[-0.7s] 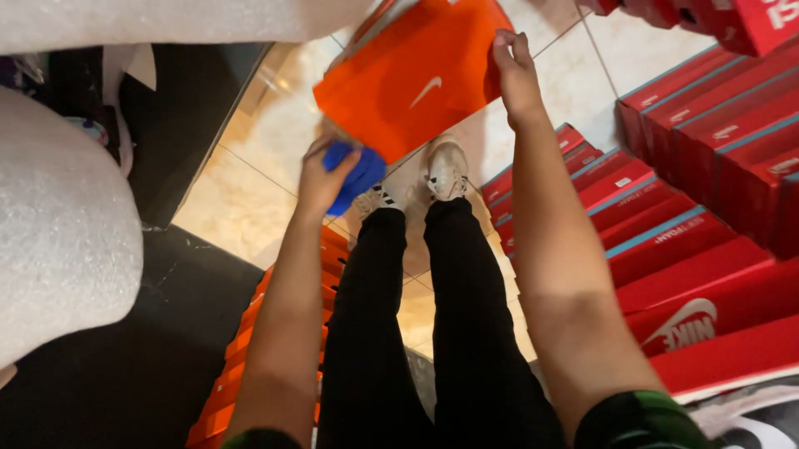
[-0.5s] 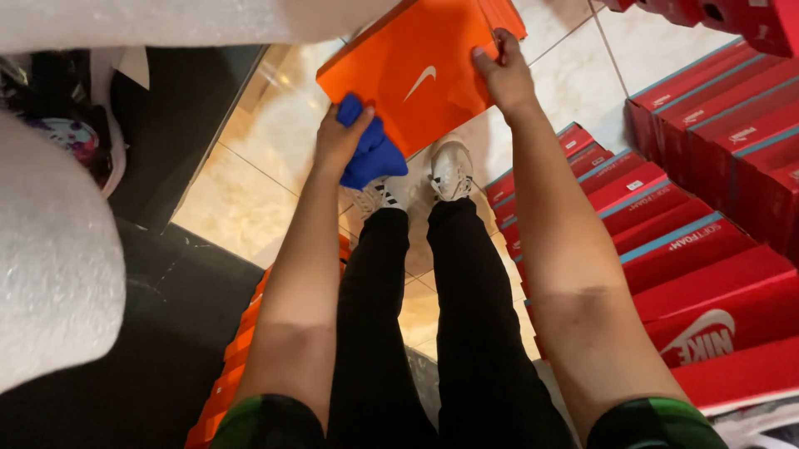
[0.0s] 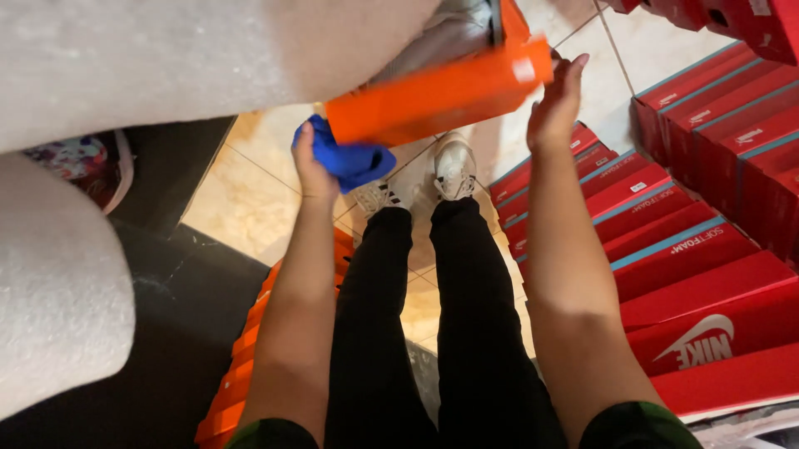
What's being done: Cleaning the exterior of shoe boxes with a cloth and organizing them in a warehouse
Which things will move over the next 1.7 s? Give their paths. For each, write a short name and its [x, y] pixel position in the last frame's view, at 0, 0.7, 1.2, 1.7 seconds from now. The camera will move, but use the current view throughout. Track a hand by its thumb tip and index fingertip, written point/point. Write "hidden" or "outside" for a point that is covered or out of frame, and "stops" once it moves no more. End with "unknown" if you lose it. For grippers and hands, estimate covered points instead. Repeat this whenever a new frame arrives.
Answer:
orange Nike shoe box: [433, 77] [446, 108] [434, 114] [423, 131]
blue cloth: [351, 158] [382, 134] [323, 151] [376, 181]
left hand: [312, 127]/[322, 122] [401, 117]/[408, 81] [337, 148]/[336, 136] [373, 142]/[367, 138]
right hand: [575, 66]/[547, 65] [546, 112]/[530, 86] [490, 104]/[505, 70] [450, 110]/[477, 75]

